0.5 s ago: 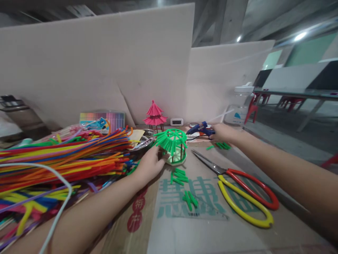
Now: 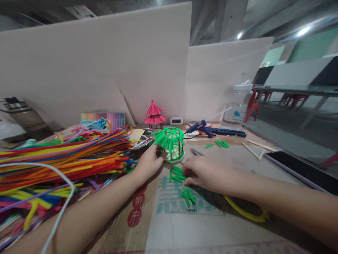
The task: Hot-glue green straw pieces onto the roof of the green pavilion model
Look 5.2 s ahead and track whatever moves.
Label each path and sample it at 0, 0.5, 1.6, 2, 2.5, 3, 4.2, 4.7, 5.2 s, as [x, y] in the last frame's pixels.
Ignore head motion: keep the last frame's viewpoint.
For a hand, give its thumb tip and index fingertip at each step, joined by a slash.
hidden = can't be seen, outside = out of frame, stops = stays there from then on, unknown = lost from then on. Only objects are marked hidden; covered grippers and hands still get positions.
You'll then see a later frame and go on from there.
short green straw piece: hidden hidden [187, 139] [180, 147] [180, 150] [179, 154] [180, 157] [179, 159] [191, 139]
left hand: [167, 153]/[165, 149] [166, 153]/[166, 147] [163, 151]/[165, 148] [170, 149]/[172, 145] [176, 152]/[175, 153] [176, 153]/[174, 154] [177, 152]/[175, 153] [175, 153]/[170, 156] [156, 154]/[154, 152]
right hand: [185, 182]/[187, 180] [183, 177]/[182, 176] [186, 143]/[189, 154] [184, 153]/[186, 163] [182, 157]/[176, 152] [183, 157]/[182, 159] [181, 159]/[179, 159] [184, 159]/[186, 164] [192, 143]/[193, 150]

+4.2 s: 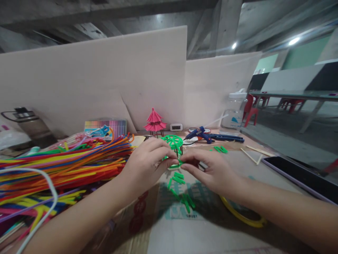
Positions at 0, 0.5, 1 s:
short green straw piece: [180, 163] [179, 165] [190, 146]
left hand: [177, 159]/[175, 159] [175, 159]/[171, 162] [157, 160]/[156, 158]
right hand: [181, 165]/[179, 165] [183, 165]/[185, 170] [191, 150]/[193, 156]

